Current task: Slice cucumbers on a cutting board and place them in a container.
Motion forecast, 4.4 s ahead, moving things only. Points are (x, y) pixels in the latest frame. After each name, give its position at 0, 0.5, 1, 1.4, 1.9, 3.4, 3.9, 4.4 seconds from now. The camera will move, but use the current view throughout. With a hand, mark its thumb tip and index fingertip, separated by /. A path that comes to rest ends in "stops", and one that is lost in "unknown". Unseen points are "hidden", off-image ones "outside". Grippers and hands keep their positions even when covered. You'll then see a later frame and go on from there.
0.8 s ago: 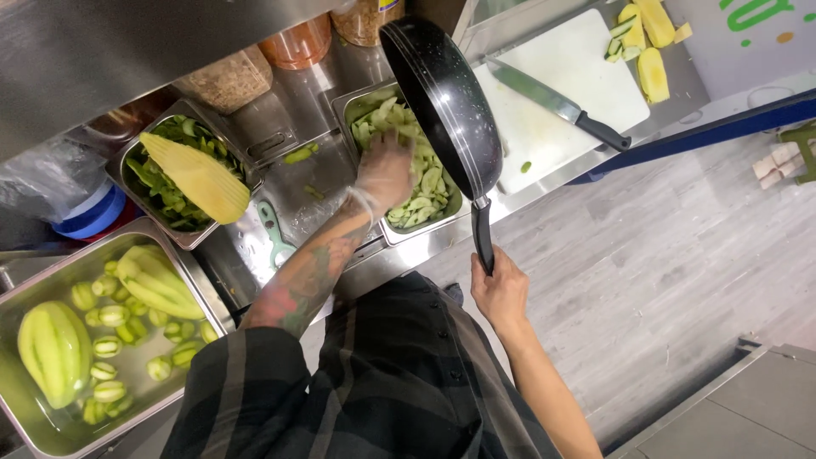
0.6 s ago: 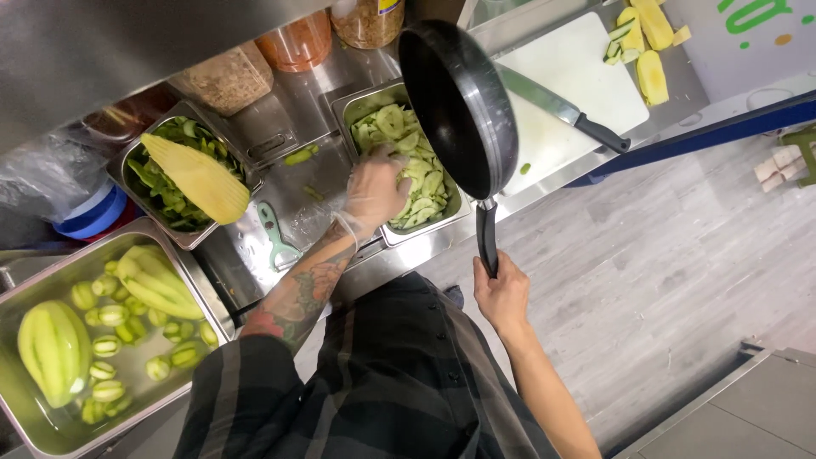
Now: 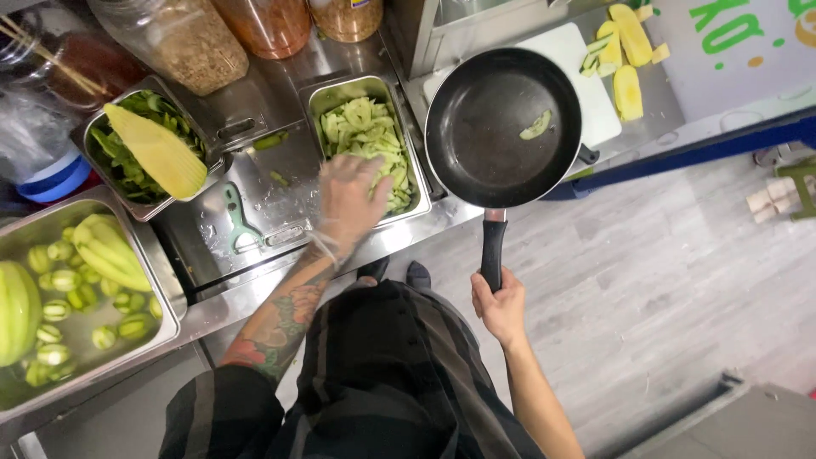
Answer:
black frying pan: (504, 128) (448, 166) (450, 139) (457, 117) (320, 220) outside outside outside
small clump of cucumber slices: (537, 125) (490, 131) (444, 137) hidden hidden hidden hidden hidden
left hand: (394, 182)/(386, 163) (470, 152)/(463, 146) (394, 186)/(387, 160) (424, 156)/(424, 149) (333, 411)/(313, 405) outside outside outside
right hand: (473, 278)/(477, 285) (491, 296)/(502, 296) (506, 267)/(515, 263) (508, 255)/(519, 246) (428, 335)/(434, 332) outside outside outside

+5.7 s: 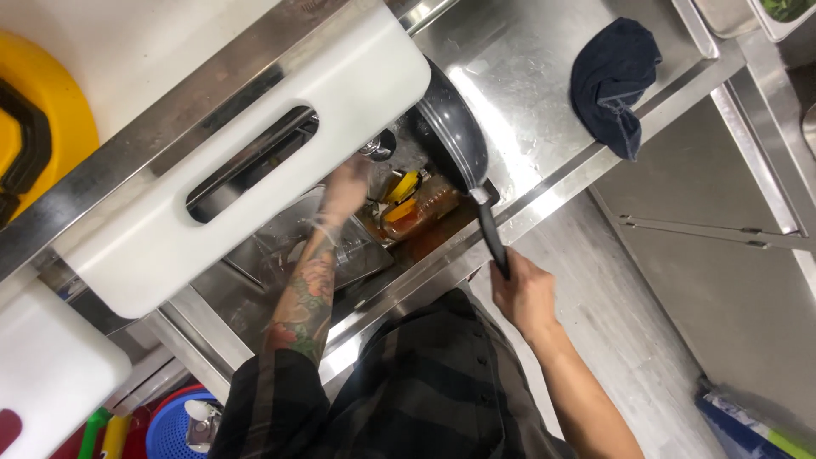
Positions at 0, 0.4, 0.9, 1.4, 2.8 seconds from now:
black frying pan: (449, 128) (506, 130) (515, 165) hidden outside
left hand: (370, 170)/(366, 164) (367, 144)/(351, 135) (393, 111)/(376, 102) (388, 87)/(376, 78) (509, 138)/(492, 135)
right hand: (491, 266)/(495, 256) (559, 264)/(570, 245) (571, 289)/(581, 267) unknown

